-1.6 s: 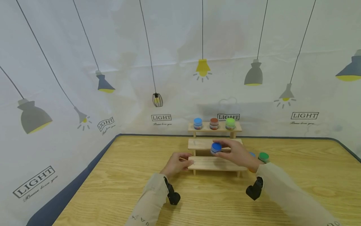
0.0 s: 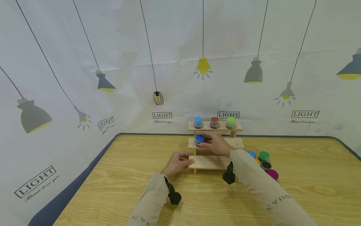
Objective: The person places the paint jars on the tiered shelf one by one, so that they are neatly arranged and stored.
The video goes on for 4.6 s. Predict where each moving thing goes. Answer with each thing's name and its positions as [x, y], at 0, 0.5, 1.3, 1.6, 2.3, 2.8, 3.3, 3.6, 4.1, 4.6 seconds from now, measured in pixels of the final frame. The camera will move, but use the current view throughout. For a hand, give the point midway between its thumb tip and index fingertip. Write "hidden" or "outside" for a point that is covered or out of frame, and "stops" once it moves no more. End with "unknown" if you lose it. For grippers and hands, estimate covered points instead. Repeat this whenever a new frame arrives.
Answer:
right hand: [198, 137] [197, 137] [202, 136] [208, 138] [240, 144] [259, 156] [265, 165] [265, 168] [265, 170] [270, 166]

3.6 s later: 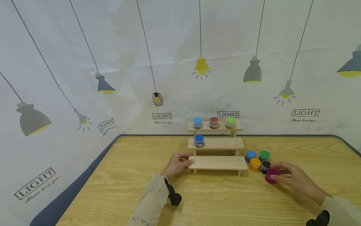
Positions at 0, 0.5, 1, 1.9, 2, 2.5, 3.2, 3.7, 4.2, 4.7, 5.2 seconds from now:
magenta paint jar: [272, 176] [272, 176] [278, 172] [279, 169] [280, 167] [274, 156] [237, 143] [220, 141] [217, 140] stops
right hand: [265, 168] [266, 169] [271, 165] [271, 164] [272, 162] [267, 151] [233, 140] [217, 138] [214, 137] [213, 137] [218, 136]

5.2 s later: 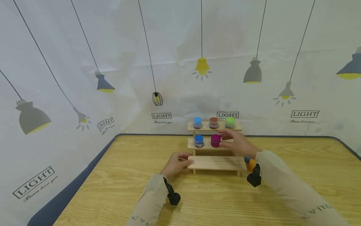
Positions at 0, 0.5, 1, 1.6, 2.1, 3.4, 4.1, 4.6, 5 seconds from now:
black paint jar: [265, 168] [265, 168] [265, 168] [265, 168] [265, 168] [266, 159] [245, 148] [235, 141] [232, 141]
right hand: [217, 136] [235, 138] [254, 149] [259, 159] [258, 163] [259, 154] [240, 144] [231, 138] [229, 138]

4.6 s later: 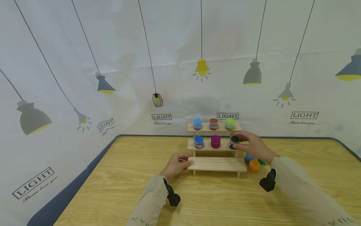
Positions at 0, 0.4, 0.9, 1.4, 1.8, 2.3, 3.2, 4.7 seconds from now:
green paint jar: [262, 161] [262, 161] [262, 161] [262, 161] [262, 161] [262, 161] [263, 158] [255, 159]
right hand: [231, 139] [229, 139] [229, 139] [232, 138] [242, 139] [256, 145] [258, 154] [249, 155]

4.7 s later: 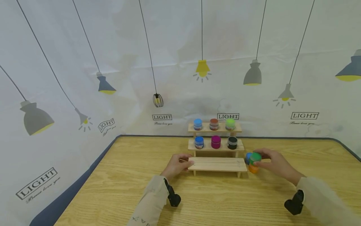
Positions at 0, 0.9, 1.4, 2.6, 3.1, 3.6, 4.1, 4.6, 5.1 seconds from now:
green paint jar: [255, 159] [222, 164] [204, 164] [200, 162] stops
right hand: [249, 155] [218, 160] [202, 160] [200, 158] [210, 159] [231, 157] [247, 154] [250, 158] [249, 161]

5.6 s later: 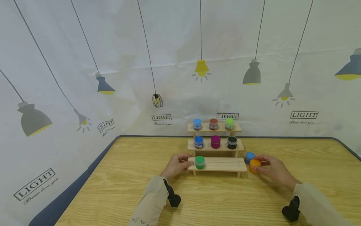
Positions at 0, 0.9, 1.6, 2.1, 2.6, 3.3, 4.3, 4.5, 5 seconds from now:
orange paint jar: [255, 166] [239, 162] [220, 162] stops
right hand: [250, 160] [235, 157] [218, 156] [216, 158] [222, 157] [247, 156] stops

